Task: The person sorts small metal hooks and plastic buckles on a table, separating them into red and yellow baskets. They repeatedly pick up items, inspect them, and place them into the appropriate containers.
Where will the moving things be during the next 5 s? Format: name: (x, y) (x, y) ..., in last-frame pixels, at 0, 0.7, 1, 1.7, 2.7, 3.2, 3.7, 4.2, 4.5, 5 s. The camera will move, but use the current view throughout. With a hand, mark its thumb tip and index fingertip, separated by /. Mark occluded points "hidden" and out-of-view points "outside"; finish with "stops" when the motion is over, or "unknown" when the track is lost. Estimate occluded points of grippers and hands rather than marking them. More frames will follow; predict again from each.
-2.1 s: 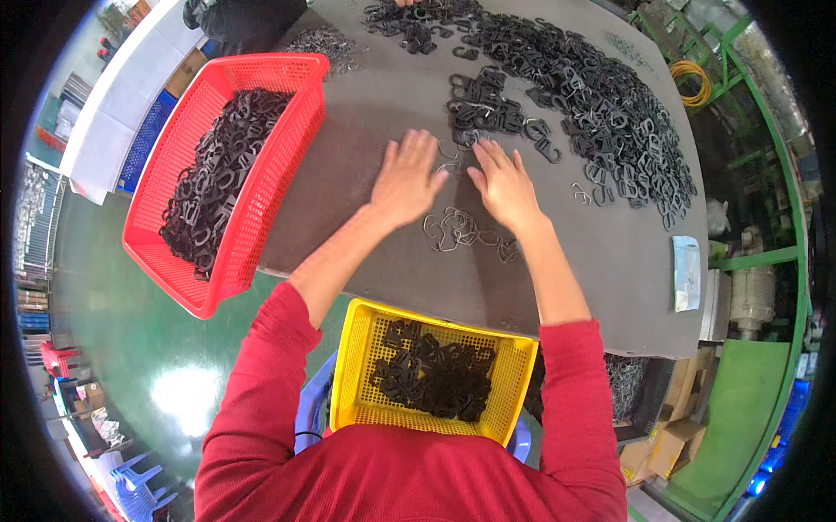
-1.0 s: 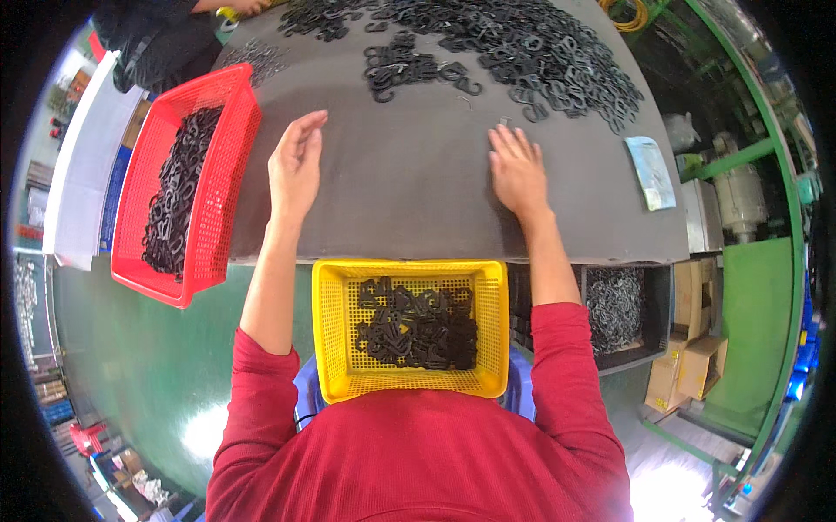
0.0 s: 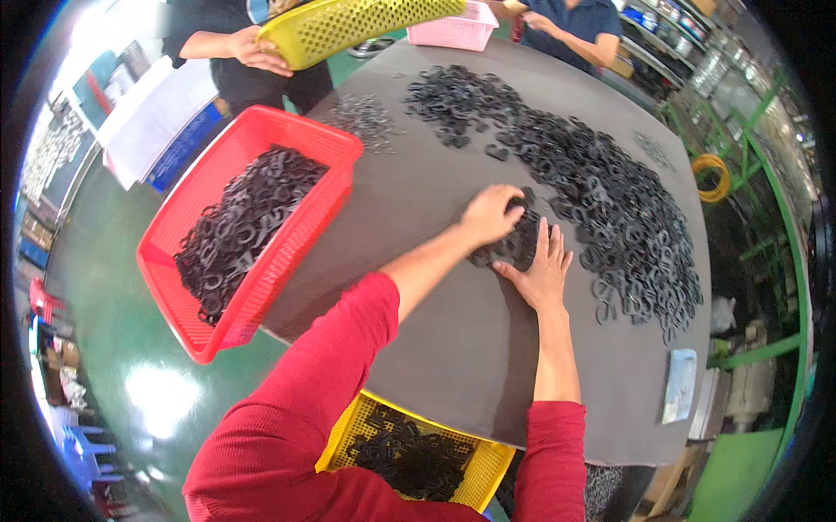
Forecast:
cluster of black plastic buckles: (512, 235) (518, 294) (518, 294) (518, 294) hidden hidden hidden hidden hidden hidden
handful of black plastic buckles: hidden hidden hidden (483, 251) (483, 251) (483, 251) (483, 251) (488, 231) (448, 229) (509, 245)
handful of black plastic buckles: hidden hidden hidden hidden (508, 305) (508, 305) (512, 292) (554, 219) (517, 185) (520, 216)
left hand: (520, 211)/(520, 198) (480, 258)/(478, 238) (466, 272)/(469, 256) (458, 280)/(454, 277) (443, 331)/(455, 313) (408, 366)/(415, 342) (459, 341)/(458, 325) (477, 243)/(482, 226) (446, 202)/(456, 213) (507, 263)/(499, 232)
right hand: (499, 268)/(545, 223) (565, 274)/(561, 256) (588, 283)/(581, 268) (558, 300)/(556, 293) (488, 374)/(489, 353) (463, 416)/(449, 395) (509, 303)/(517, 280) (545, 193)/(542, 198) (501, 190)/(518, 187) (515, 223)/(525, 209)

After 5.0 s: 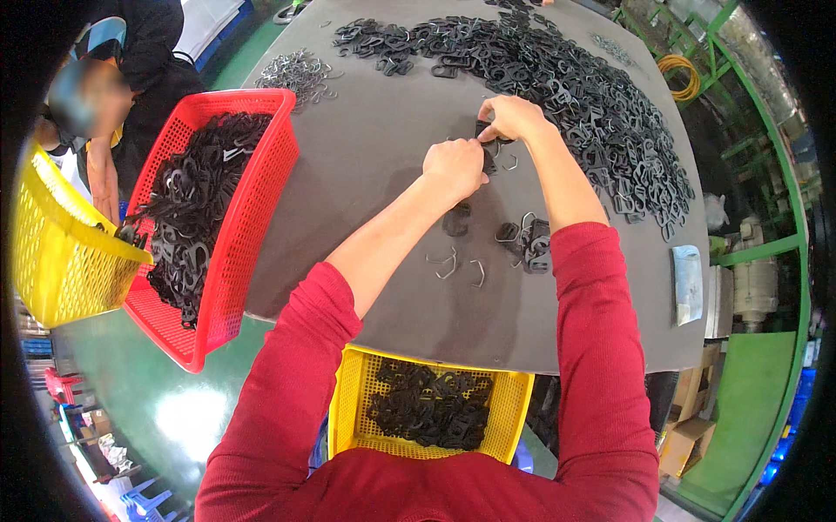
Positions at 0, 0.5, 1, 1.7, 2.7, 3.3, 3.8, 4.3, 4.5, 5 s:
black plastic buckle: (456, 221) (456, 221) (457, 205) (452, 202) (449, 223) hidden hidden hidden hidden hidden
handful of black plastic buckles: (481, 162) (453, 272) hidden hidden hidden hidden hidden hidden hidden hidden
handful of black plastic buckles: (486, 130) (490, 143) (505, 265) (550, 230) (449, 421) hidden hidden hidden hidden hidden
left hand: (483, 181)/(467, 151) (465, 290)/(457, 279) (454, 216)/(456, 191) (436, 208)/(452, 189) (449, 253)/(460, 233) (407, 271)/(403, 237) (445, 279)/(422, 218) (282, 79)/(268, 72) (260, 59)/(262, 56) (313, 48)/(326, 53)
right hand: (483, 139)/(490, 123) (488, 153)/(500, 129) (478, 271)/(495, 252) (550, 230)/(549, 216) (480, 374)/(486, 357) (530, 211)/(535, 208) (533, 289)/(529, 278) (492, 203)/(522, 162) stops

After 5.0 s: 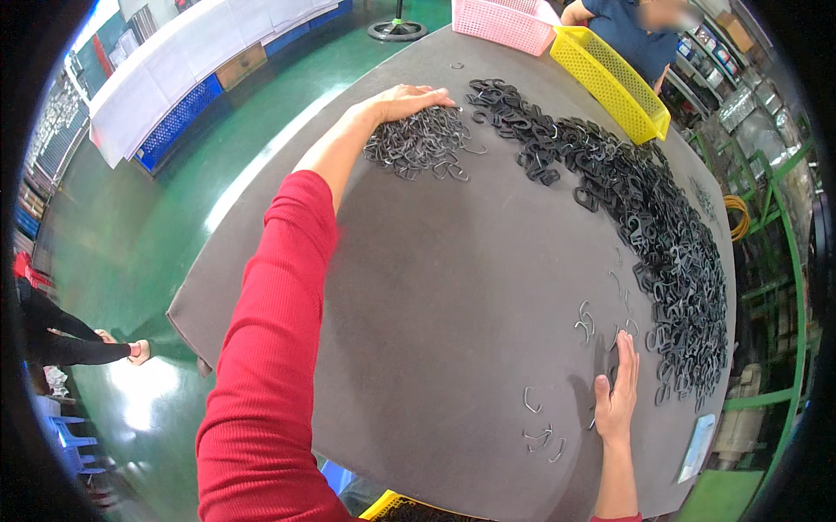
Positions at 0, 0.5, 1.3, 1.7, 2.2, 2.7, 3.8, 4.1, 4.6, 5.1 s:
pile of metal hooks: (418, 141) (494, 307) (512, 345) (530, 388) (617, 460) (646, 506) outside hidden hidden hidden
heap of black buckles and hooks: hidden hidden hidden hidden hidden hidden (704, 368) (678, 342) (655, 325) (591, 277)
left hand: (445, 93)/(451, 105) (541, 292)/(554, 285) (427, 160)/(429, 142) (530, 326)/(521, 280) (630, 404)/(617, 368) (665, 469)/(665, 441) (638, 458)/(654, 443) (609, 434)/(636, 399) (623, 426)/(648, 391) (624, 397)/(648, 365)
right hand: (600, 377)/(623, 338) (602, 372)/(620, 336) (561, 284)/(566, 243) (538, 336)/(533, 296) (626, 396)/(622, 375) (662, 459)/(665, 445) (721, 403)/(722, 394) (729, 331)/(730, 329) (700, 310)/(700, 300) (632, 247)/(634, 232)

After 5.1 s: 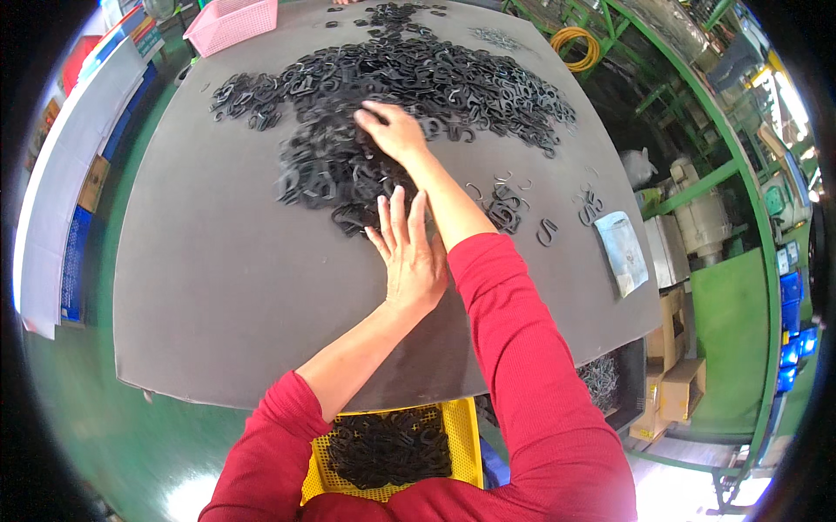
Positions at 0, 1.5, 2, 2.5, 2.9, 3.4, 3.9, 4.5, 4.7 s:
heap of black buckles and hooks: (342, 163) (291, 260) (291, 260) (291, 260) hidden hidden hidden hidden hidden
handful of black plastic buckles: hidden hidden hidden (380, 263) (357, 222) (427, 241) (413, 251) (443, 289) (410, 341)
left hand: (436, 239)/(422, 195) (250, 291)/(266, 294) (356, 426)/(350, 403) (274, 280)/(276, 261) (307, 325)/(305, 302) (345, 239)/(335, 208) (270, 205)/(287, 220) (337, 205)/(325, 200) (305, 204)/(301, 208)
right hand: (360, 117)/(371, 104) (370, 332)/(376, 289) (379, 440)/(369, 418) (374, 276)/(369, 245) (336, 219)/(335, 217) (422, 250)/(425, 246) (420, 256)/(416, 235) (446, 288)/(449, 277) (422, 346)/(423, 332)

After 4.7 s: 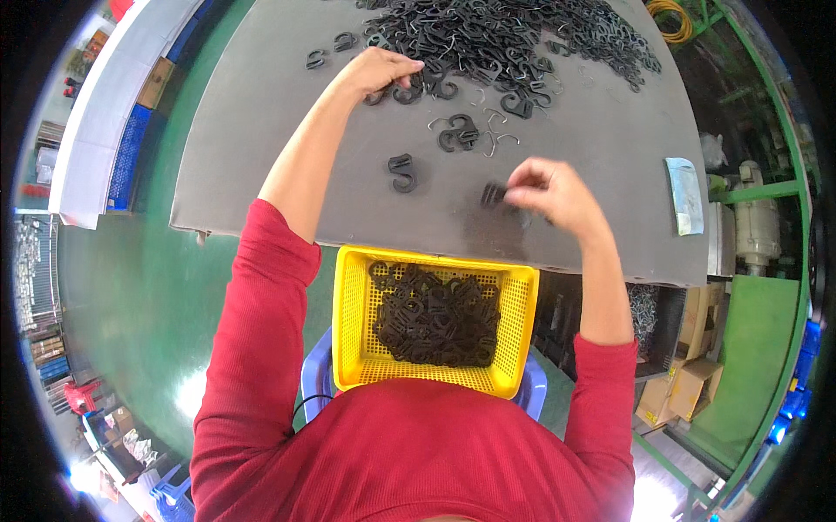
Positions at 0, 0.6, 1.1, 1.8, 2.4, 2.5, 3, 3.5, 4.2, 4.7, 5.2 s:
handful of black plastic buckles: (519, 104) (524, 104) (489, 97) (511, 113) (451, 110) (437, 111) (460, 206) (419, 221) (437, 279) hidden hidden
handful of black plastic buckles: hidden hidden hidden hidden (388, 96) (388, 96) (385, 92) (383, 191) (393, 237) hidden hidden
left hand: (418, 64)/(409, 70) (421, 162)/(425, 158) (420, 102)/(421, 91) (415, 104)/(404, 88) (412, 146)/(397, 125) (401, 128)/(391, 118) (409, 93)/(370, 80) (395, 193)/(379, 169) (408, 255)/(406, 233) (440, 128)/(427, 87) (364, 102)/(363, 75)
right hand: (508, 201)/(509, 190) (521, 117)/(522, 96) (468, 100)/(478, 88) (501, 83)/(494, 85) (438, 118)/(460, 104) (431, 129)/(451, 104) (458, 222)/(451, 206) (432, 227)/(422, 204) (444, 291)/(435, 273) (460, 121)/(471, 91) (390, 192)/(379, 158)

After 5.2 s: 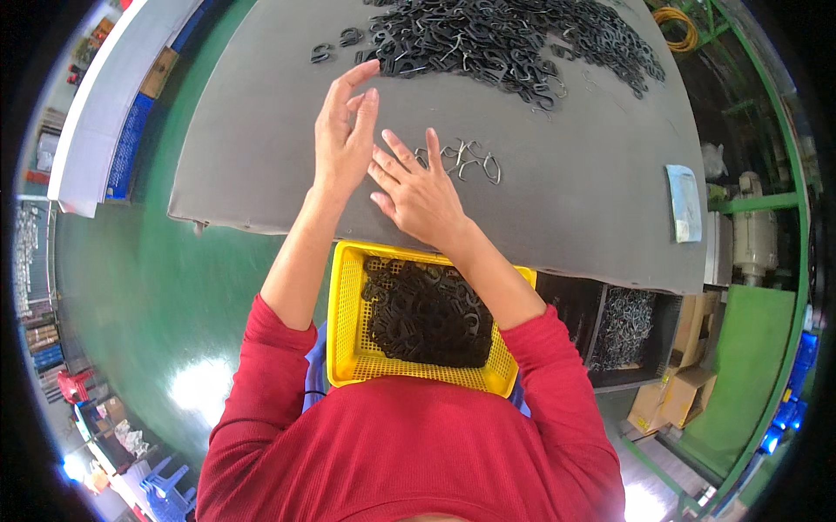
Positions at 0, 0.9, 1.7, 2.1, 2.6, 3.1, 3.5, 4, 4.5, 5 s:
handful of black plastic buckles: hidden hidden (557, 119) (537, 109) (586, 155) (527, 97) (496, 139) (583, 135) (513, 165) (593, 156)
left hand: (371, 97)/(372, 69) (400, 30)/(386, 12) (406, 93)/(411, 82) (421, 107)/(421, 97) (514, 153)/(516, 124) (438, 93)/(437, 84) (419, 73)/(423, 71) (463, 140)/(456, 118) (465, 213)/(466, 205) (544, 176)/(547, 156)
right hand: (392, 187)/(382, 153) (632, 257)/(650, 243) (558, 120)/(569, 106) (528, 97)/(527, 97) (573, 123)/(574, 127) (516, 93)/(524, 97) (485, 148)/(505, 132) (558, 131)/(562, 130) (506, 183)/(512, 160) (596, 132)/(590, 126)

